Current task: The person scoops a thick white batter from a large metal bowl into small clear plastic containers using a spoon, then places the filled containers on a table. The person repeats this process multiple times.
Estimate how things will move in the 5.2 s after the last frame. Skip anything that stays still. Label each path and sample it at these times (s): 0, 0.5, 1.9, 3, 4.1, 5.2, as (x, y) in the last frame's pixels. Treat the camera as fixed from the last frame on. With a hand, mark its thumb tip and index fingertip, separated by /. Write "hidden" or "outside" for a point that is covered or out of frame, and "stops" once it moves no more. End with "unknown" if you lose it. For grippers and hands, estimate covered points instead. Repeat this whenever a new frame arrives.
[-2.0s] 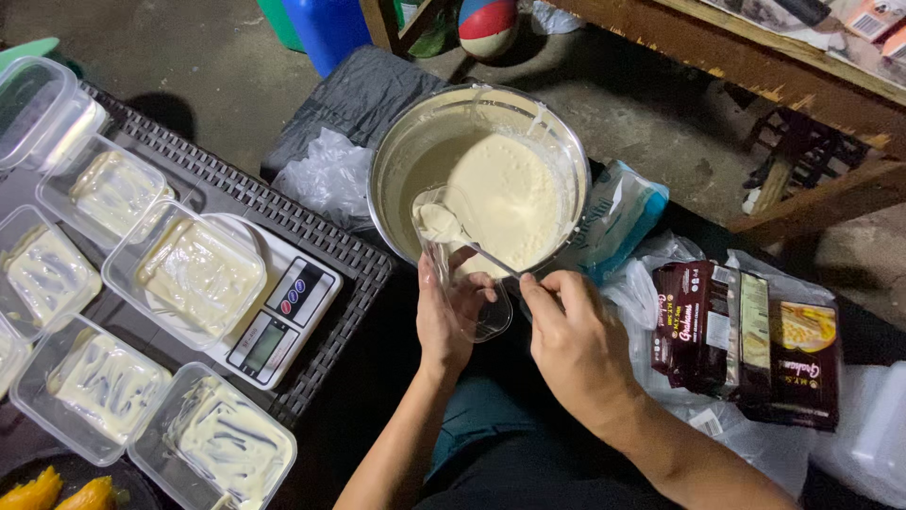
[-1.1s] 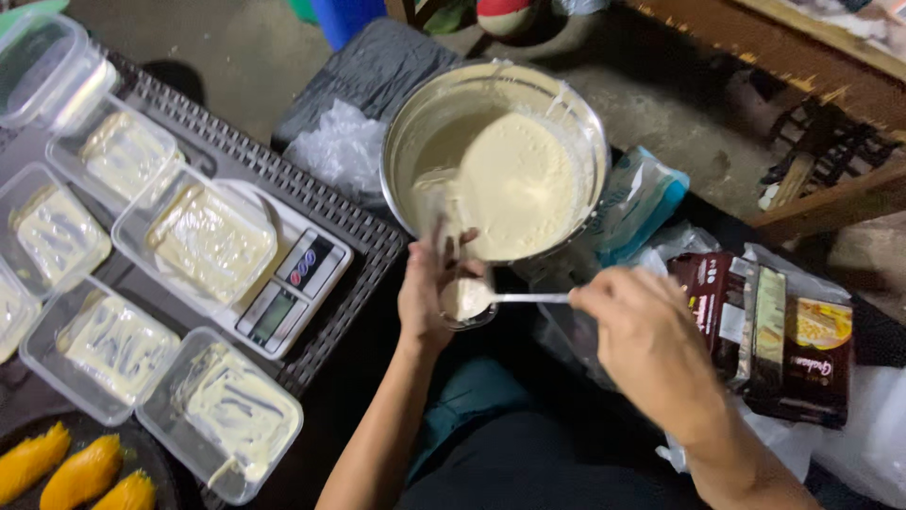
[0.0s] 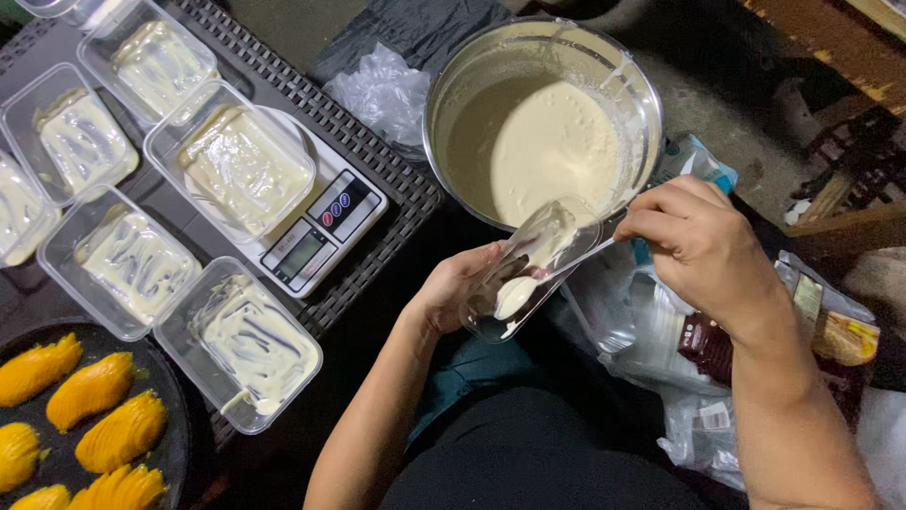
metal spoon: (558, 272) (553, 262) (549, 264) (596, 224) (546, 265) (534, 249)
small narrow clear plastic container: (521, 272) (527, 280) (517, 257) (537, 293) (509, 245) (503, 242)
left hand: (496, 241)/(533, 242) (496, 250)/(534, 255) (487, 235)/(525, 233) (505, 261)/(540, 266) (477, 235)/(517, 225) (473, 245)/(491, 220)
right hand: (661, 238)/(629, 229) (668, 234)/(626, 224) (605, 248)/(589, 247) (702, 198)/(657, 190) (620, 271)/(598, 258) (607, 305)/(589, 276)

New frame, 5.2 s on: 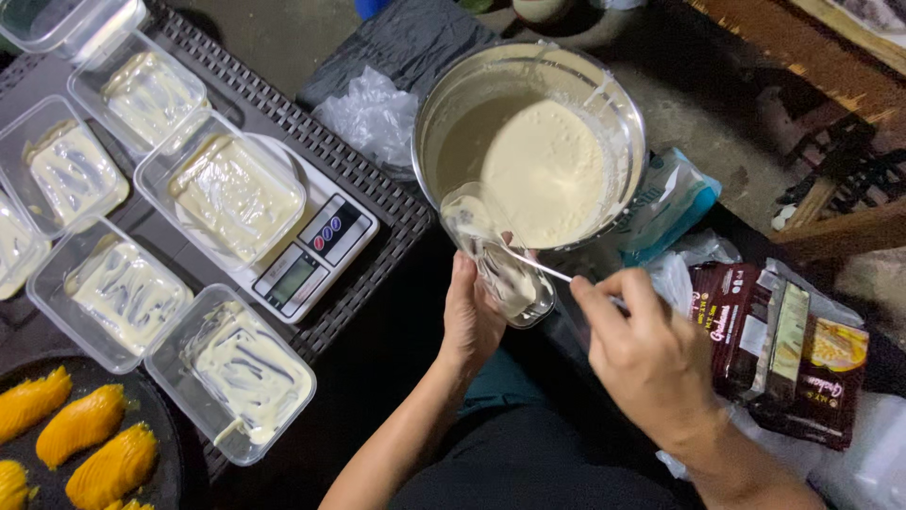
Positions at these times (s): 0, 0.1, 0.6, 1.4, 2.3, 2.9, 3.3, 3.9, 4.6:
metal spoon: (527, 262) (522, 265) (545, 277) (523, 270) (531, 228) (547, 240) (544, 245) hidden hidden
small narrow clear plastic container: (495, 256) (495, 253) (496, 253) (496, 262) (476, 287) (476, 285) (467, 283) (176, 403) outside
left hand: (467, 261)/(484, 235) (462, 262)/(478, 231) (482, 281)/(478, 238) (488, 288)/(484, 241) (437, 282)/(487, 255) (442, 288)/(483, 266) (436, 285)/(469, 257) (198, 398)/(210, 342) outside/(8, 424)
right hand: (600, 316)/(581, 288) (599, 312)/(580, 293) (621, 309)/(604, 292) (606, 308)/(596, 291) (550, 222)/(547, 225) (557, 268)/(550, 230) (563, 269)/(563, 238) (308, 458)/(284, 321) (35, 407)/outside

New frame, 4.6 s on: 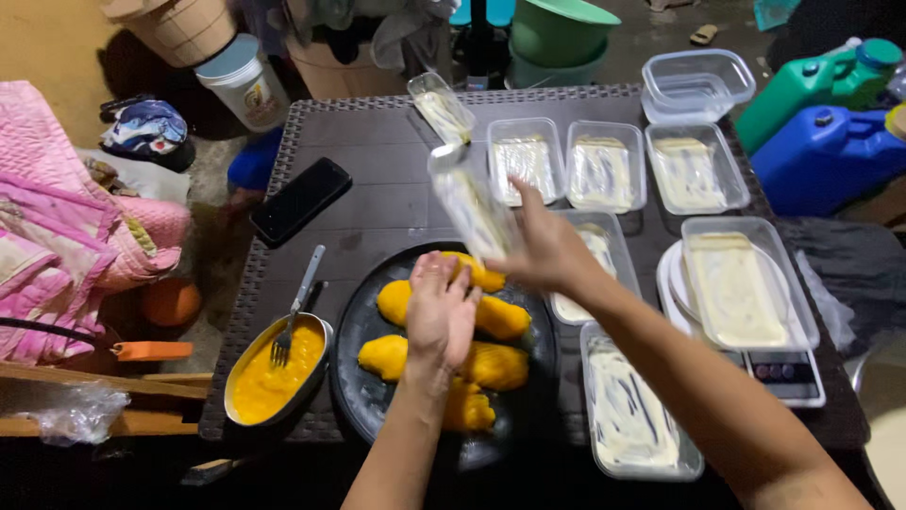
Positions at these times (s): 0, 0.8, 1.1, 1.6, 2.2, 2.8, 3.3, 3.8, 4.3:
small narrow clear plastic container: (473, 205) (461, 169) (461, 169) hidden hidden hidden hidden hidden hidden
crumpled white tissue: hidden hidden hidden hidden outside (820, 509) outside outside outside
left hand: (434, 265)/(435, 251) (529, 329)/(526, 299) (658, 399)/(665, 365) outside (775, 502)/outside (773, 508)/(781, 505) outside outside outside
right hand: (490, 267)/(515, 178) (577, 298)/(594, 246) (749, 421)/(761, 375) outside outside outside outside outside outside

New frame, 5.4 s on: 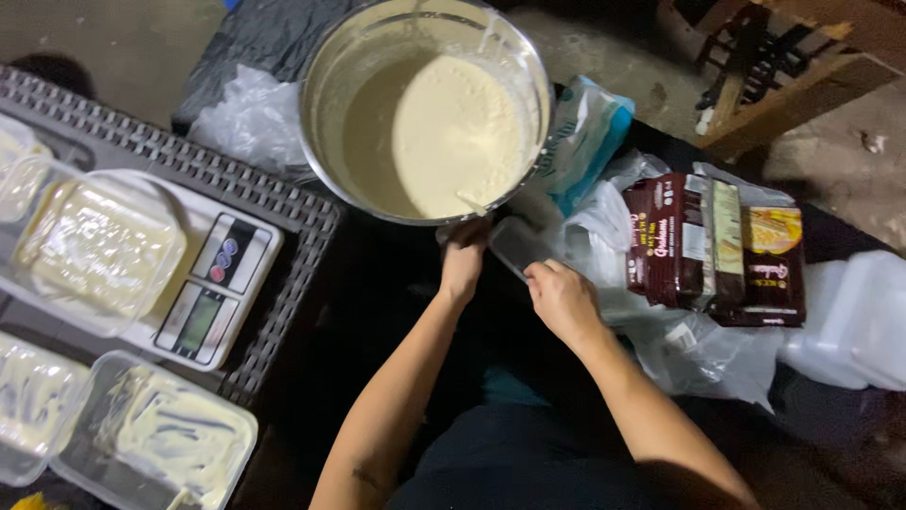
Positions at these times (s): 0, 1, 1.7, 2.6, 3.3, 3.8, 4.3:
metal spoon: (471, 204) (471, 204) (471, 204) (471, 204) (477, 209) (481, 192) (485, 172)
small narrow clear plastic container: (524, 251) (536, 237) (532, 236) (502, 315) (383, 310) (373, 278) (349, 255)
left hand: (480, 235)/(484, 222) (531, 264)/(513, 257) (517, 264)/(501, 257) (496, 301)/(475, 241) (359, 288)/(392, 257) (349, 267)/(396, 247) (332, 255)/(382, 236)
right hand: (527, 279)/(528, 270) (537, 272)/(540, 261) (544, 261)/(548, 247) (543, 306)/(509, 299) (488, 238)/(478, 202) (478, 165)/(473, 165) (507, 146)/(499, 150)

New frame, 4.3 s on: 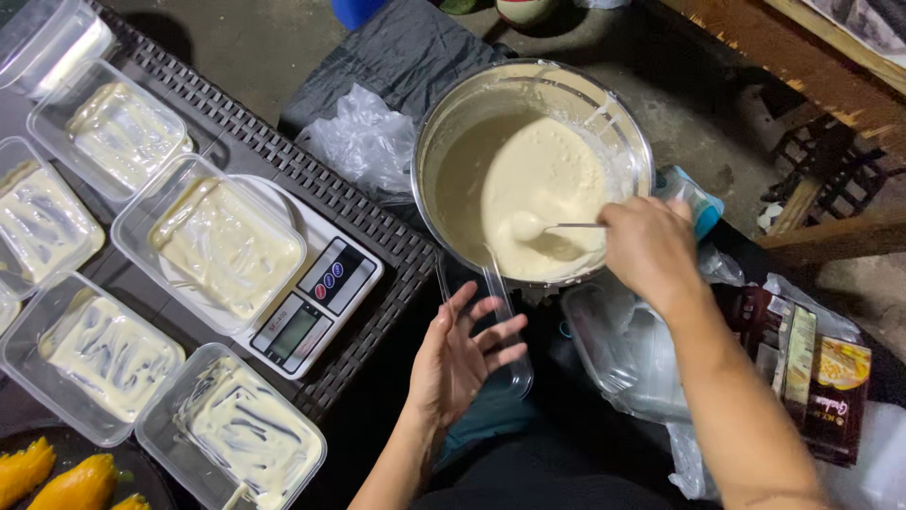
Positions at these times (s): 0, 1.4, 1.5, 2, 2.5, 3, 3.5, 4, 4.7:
metal spoon: (561, 225) (588, 189) (595, 181) (536, 219) (523, 241) (524, 277) (507, 252) (552, 279) (565, 248)
small narrow clear plastic container: (484, 323) (489, 247) (495, 241) (544, 243) (535, 263) (507, 254) (508, 260) (513, 281) (525, 283)
left hand: (443, 305)/(474, 283) (480, 239)/(474, 222) (486, 233)/(478, 212) (519, 255)/(507, 208) (514, 284)/(500, 232) (483, 267)/(478, 220) (523, 298)/(506, 246) (471, 308)/(502, 238) (485, 296)/(514, 246)
right hand: (613, 223)/(601, 224) (646, 228)/(646, 212) (670, 224)/(667, 206) (616, 277)/(607, 258) (614, 320)/(598, 280) (616, 340)/(602, 316) (598, 319)/(583, 292) (651, 332)/(634, 312) (674, 296)/(645, 282)

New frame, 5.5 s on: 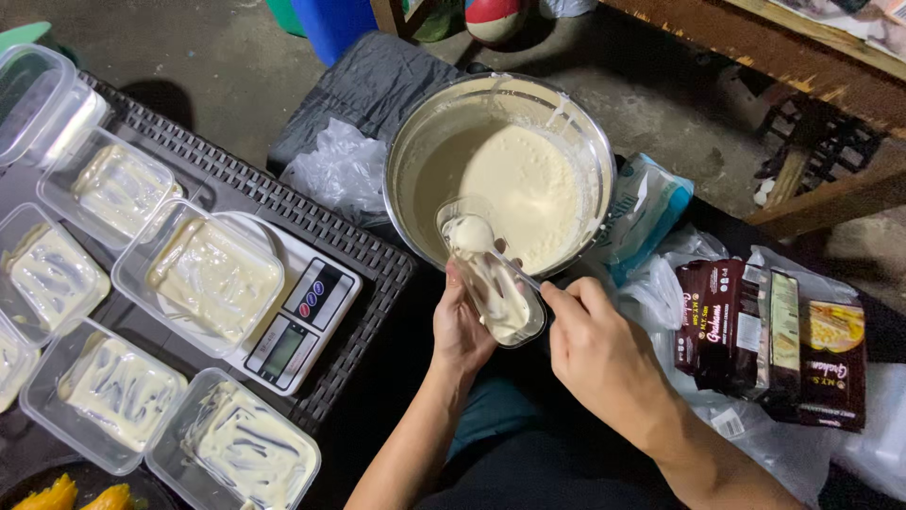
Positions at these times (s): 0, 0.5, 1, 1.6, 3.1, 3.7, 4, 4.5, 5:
metal spoon: (507, 264) (504, 275) (499, 292) (504, 291) (510, 320) (544, 298) (560, 301) (540, 296) (512, 300)
small narrow clear plastic container: (491, 273) (487, 274) (482, 287) (492, 290) (462, 279) (476, 267) stops
left hand: (450, 267)/(481, 245) (447, 270)/(470, 242) (451, 284)/(469, 249) (461, 296)/(465, 254) (434, 286)/(436, 247) (441, 269)/(444, 244) (446, 262)/(437, 243) (437, 264)/(454, 235) (444, 276)/(457, 235)
right hand: (558, 319)/(547, 288) (562, 330)/(547, 302) (549, 331)/(543, 312) (544, 344)/(536, 315) (567, 371)/(557, 342) (629, 342)/(603, 321) (645, 352)/(627, 331) (618, 339)/(603, 319) (580, 340)/(571, 325)

